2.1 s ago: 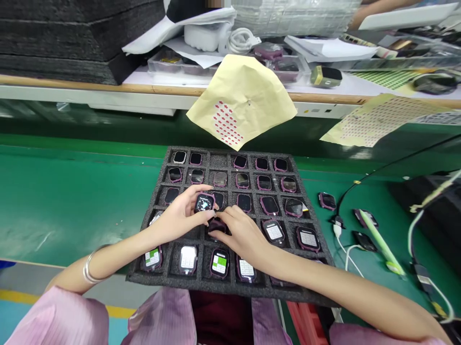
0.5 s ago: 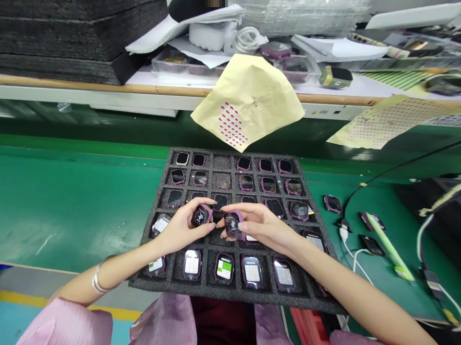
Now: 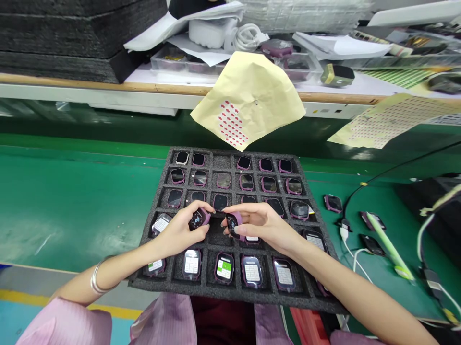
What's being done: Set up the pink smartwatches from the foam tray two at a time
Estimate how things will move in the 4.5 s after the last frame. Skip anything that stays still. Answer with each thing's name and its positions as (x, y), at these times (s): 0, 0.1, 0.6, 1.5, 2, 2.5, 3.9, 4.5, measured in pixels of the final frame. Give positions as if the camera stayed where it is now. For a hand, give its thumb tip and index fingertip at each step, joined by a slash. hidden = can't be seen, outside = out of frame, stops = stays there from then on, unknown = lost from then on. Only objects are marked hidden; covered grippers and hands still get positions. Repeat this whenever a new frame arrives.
right hand: (234, 230)/(223, 209) (234, 231)/(223, 210) (231, 231)/(220, 211) (232, 228)/(220, 208) (237, 219)/(226, 197) (236, 220)/(226, 198) (236, 237)/(222, 215) (236, 237)/(224, 216)

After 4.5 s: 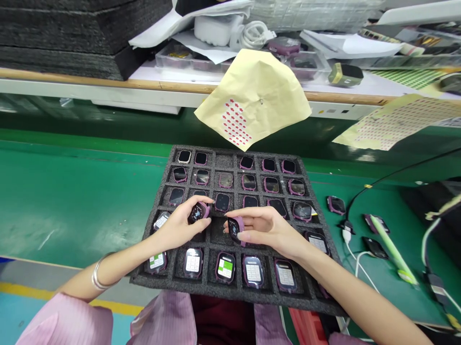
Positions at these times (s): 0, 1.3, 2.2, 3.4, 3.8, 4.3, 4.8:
pink smartwatch: (199, 213) (201, 215) (208, 217) (206, 216) (193, 226) stops
pink smartwatch: (236, 230) (237, 228) (235, 221) (224, 229) stops
pink smartwatch: (176, 196) (176, 196) (176, 196) (176, 196) (176, 196) (178, 191) (182, 183)
pink smartwatch: hidden hidden hidden hidden (195, 197) (192, 197) (207, 192)
left hand: (207, 220)/(212, 204) (212, 227)/(213, 200) (210, 221)/(218, 201) (211, 215)/(214, 200) (196, 238)/(202, 216) (182, 193)/(178, 190) (183, 168)/(192, 173)
right hand: (239, 238)/(226, 216) (241, 233)/(227, 213) (236, 224)/(225, 202) (221, 248)/(214, 221) (203, 197)/(197, 199) (197, 199)/(200, 197) (210, 188)/(203, 180)

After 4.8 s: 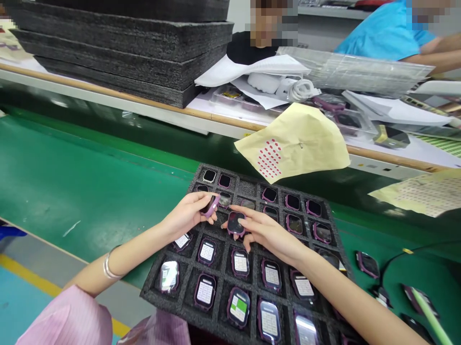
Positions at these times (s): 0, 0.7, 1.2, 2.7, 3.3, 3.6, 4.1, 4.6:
pink smartwatch: (211, 207) (207, 214) (207, 216) (206, 219) (205, 220) (203, 217) (212, 215) (213, 219)
left hand: (217, 194)/(221, 199) (215, 220)/(217, 202) (215, 221)/(219, 203) (215, 227)/(221, 210) (213, 227)/(219, 209) (213, 223)/(216, 206) (212, 221)/(218, 204) (213, 223)/(220, 209)
right hand: (237, 218)/(227, 206) (239, 220)/(230, 202) (242, 225)/(231, 210) (241, 228)/(233, 211) (245, 234)/(235, 215) (241, 232)/(231, 211) (244, 225)/(233, 206) (243, 222)/(234, 205)

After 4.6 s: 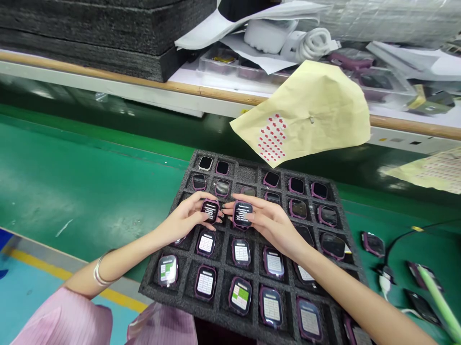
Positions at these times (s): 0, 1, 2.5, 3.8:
pink smartwatch: (210, 211) (209, 211) (189, 207) (189, 207)
pink smartwatch: (243, 215) (232, 210) (214, 213) (214, 213)
pink smartwatch: hidden hidden (321, 219) (299, 235)
left hand: (210, 216)/(218, 200) (215, 211)/(216, 200) (256, 230)/(255, 220) (261, 227)/(268, 205)
right hand: (244, 213)/(233, 195) (226, 221)/(221, 199) (321, 218)/(306, 208) (311, 235)/(284, 211)

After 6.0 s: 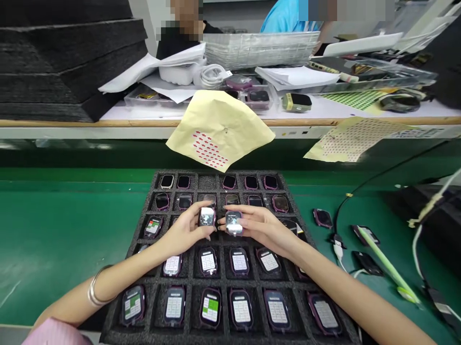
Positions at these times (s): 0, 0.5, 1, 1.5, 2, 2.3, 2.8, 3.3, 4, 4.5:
pink smartwatch: (207, 217) (207, 222) (205, 223) (203, 228) (203, 228) (202, 227) (203, 227) (202, 227) (206, 222) (207, 225)
pink smartwatch: (233, 222) (234, 222) (233, 223) (232, 232) (231, 233) (232, 232) (234, 232) (234, 233) (230, 227) (232, 226)
left hand: (213, 226)/(214, 203) (207, 226)/(213, 209) (211, 231)/(214, 212) (209, 235)/(214, 221) (209, 234)/(215, 218) (208, 233)/(215, 217) (208, 233)/(215, 215) (209, 232)/(214, 215) (211, 233)/(213, 207) (210, 230)/(215, 211)
right hand: (238, 219)/(224, 206) (236, 225)/(226, 204) (235, 222)/(226, 204) (233, 240)/(225, 221) (233, 240)/(223, 219) (234, 238)/(224, 219) (236, 236)/(224, 217) (235, 236)/(225, 218) (234, 223)/(222, 210) (234, 226)/(224, 208)

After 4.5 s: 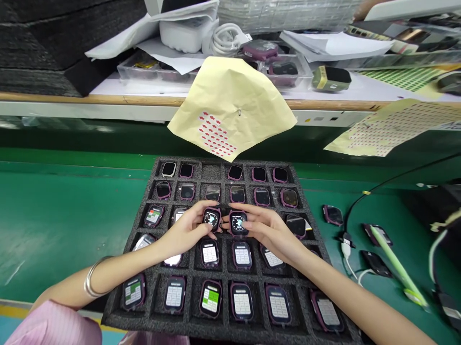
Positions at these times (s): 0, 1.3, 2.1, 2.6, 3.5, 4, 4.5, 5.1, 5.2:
pink smartwatch: (238, 222) (239, 233) (240, 234) (240, 233) (237, 223) (240, 223) (233, 230) (239, 235) (239, 234)
left hand: (215, 225)/(220, 204) (214, 231)/(221, 215) (214, 229)/(220, 213) (212, 229)/(220, 214) (213, 226)/(219, 204) (215, 226)/(222, 208) (213, 228)/(217, 213) (213, 232)/(220, 217) (211, 233)/(219, 218)
right hand: (241, 222)/(230, 202) (242, 239)/(231, 217) (243, 241)/(232, 219) (243, 240)/(232, 219) (241, 222)/(229, 204) (240, 223)/(231, 203) (240, 234)/(228, 209) (242, 242)/(231, 220) (242, 242)/(233, 220)

